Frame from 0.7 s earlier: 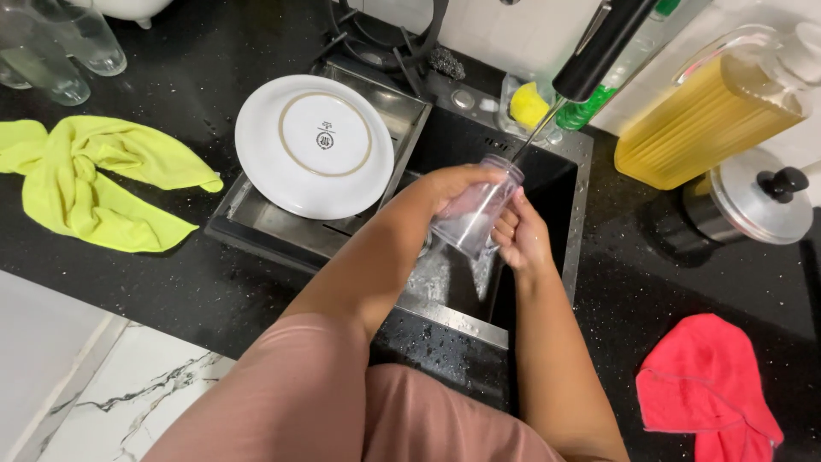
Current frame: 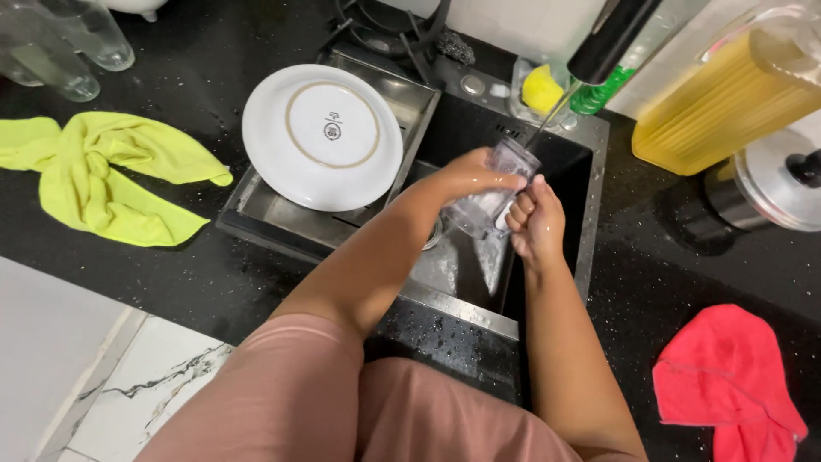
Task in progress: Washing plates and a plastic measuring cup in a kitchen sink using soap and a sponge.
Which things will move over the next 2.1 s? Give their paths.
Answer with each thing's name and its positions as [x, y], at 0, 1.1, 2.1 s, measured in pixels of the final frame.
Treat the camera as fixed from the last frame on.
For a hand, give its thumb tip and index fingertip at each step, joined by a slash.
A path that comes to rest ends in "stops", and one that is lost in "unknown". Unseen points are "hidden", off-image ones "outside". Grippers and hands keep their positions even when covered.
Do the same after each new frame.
clear plastic measuring cup: [494, 191] [475, 170] [476, 176]
left hand: [520, 182]/[514, 171] [463, 150]/[466, 171] [472, 159]/[458, 179]
right hand: [540, 177]/[535, 198] [456, 232]/[453, 184] [455, 257]/[461, 195]

